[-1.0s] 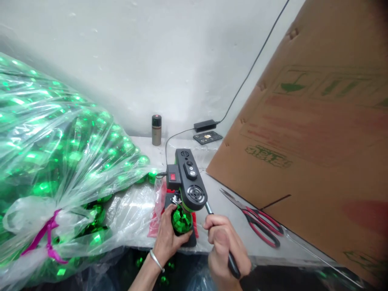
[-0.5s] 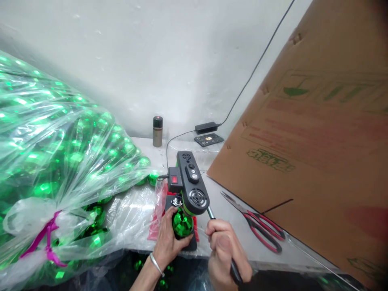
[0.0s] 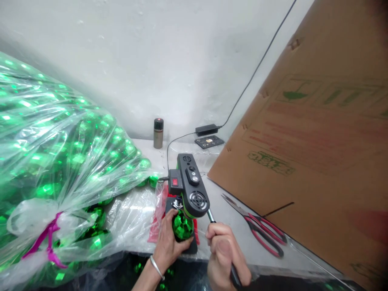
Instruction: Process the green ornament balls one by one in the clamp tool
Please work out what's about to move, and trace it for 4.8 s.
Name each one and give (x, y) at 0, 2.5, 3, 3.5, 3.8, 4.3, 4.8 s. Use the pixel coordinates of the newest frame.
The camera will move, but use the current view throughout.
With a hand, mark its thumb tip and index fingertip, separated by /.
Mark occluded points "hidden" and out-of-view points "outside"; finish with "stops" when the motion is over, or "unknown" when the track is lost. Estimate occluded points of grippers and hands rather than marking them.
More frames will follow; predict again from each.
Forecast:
green faceted ornament ball: (153, 181) hidden (131, 216) (160, 222) (175, 226) (176, 229) (180, 231)
left hand: (186, 236)/(176, 212) (157, 181)/(159, 175) (134, 212)/(131, 200) unknown
right hand: (217, 239)/(207, 252) (218, 233)/(208, 249) (218, 233)/(211, 250) (224, 221)/(214, 245) (225, 223)/(217, 248) (224, 226)/(217, 251) (223, 227)/(215, 251)

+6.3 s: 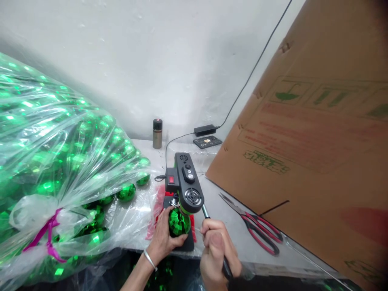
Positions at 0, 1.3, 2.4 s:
left hand: (182, 235)/(172, 208) (181, 233)/(174, 207) (147, 249)/(148, 230)

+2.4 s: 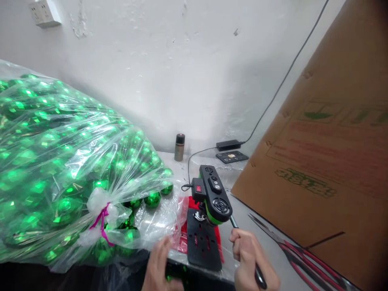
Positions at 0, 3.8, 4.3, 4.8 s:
green faceted ornament ball: (152, 199) (195, 268) (190, 230) (201, 239)
left hand: (171, 258)/(172, 239) (198, 284)/(191, 243) (195, 230)/(182, 220) (208, 249)/(194, 221)
right hand: (242, 237)/(234, 255) (206, 278)/(204, 251) unknown

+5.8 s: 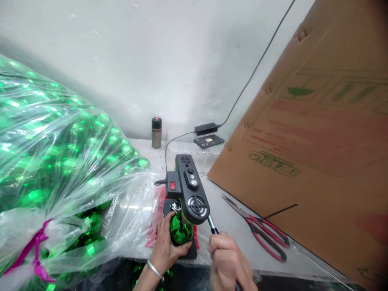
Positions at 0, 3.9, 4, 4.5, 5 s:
green faceted ornament ball: (102, 205) (163, 227) (166, 227) (178, 229) (173, 226)
left hand: (184, 241)/(174, 213) (162, 223)/(156, 211) (170, 226)/(158, 210) (182, 238)/(170, 213) (174, 230)/(163, 209)
right hand: (223, 251)/(212, 272) (222, 234)/(219, 263) (222, 235)/(218, 262) (222, 238)/(214, 262) (221, 238)/(214, 262)

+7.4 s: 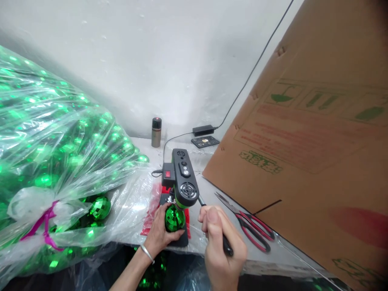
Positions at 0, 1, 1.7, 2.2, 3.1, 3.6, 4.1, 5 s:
green faceted ornament ball: (175, 218) (176, 221) (176, 220) (176, 220) (179, 217) (163, 251) hidden hidden
green faceted ornament ball: (100, 207) (100, 207) (100, 207) (100, 207) (100, 207) (100, 207) (99, 202) (156, 219)
left hand: (179, 230)/(170, 204) (179, 231)/(173, 205) (179, 231)/(172, 205) (179, 231)/(173, 205) (186, 237)/(175, 205) (161, 258)/(159, 238) (102, 211)/(111, 195) (157, 218)/(157, 209)
right hand: (208, 213)/(201, 233) (206, 230)/(197, 247) stops

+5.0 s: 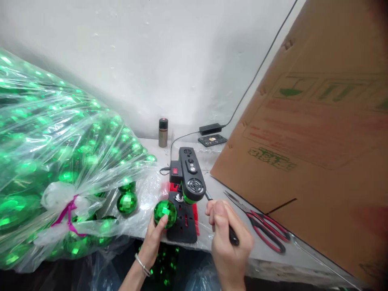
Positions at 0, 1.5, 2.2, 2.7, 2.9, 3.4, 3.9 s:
green faceted ornament ball: (165, 214) (184, 216) stops
left hand: (166, 213)/(165, 206) (187, 228)/(183, 202) stops
right hand: (214, 204)/(207, 223) (216, 210)/(208, 227) (213, 221)/(205, 238) stops

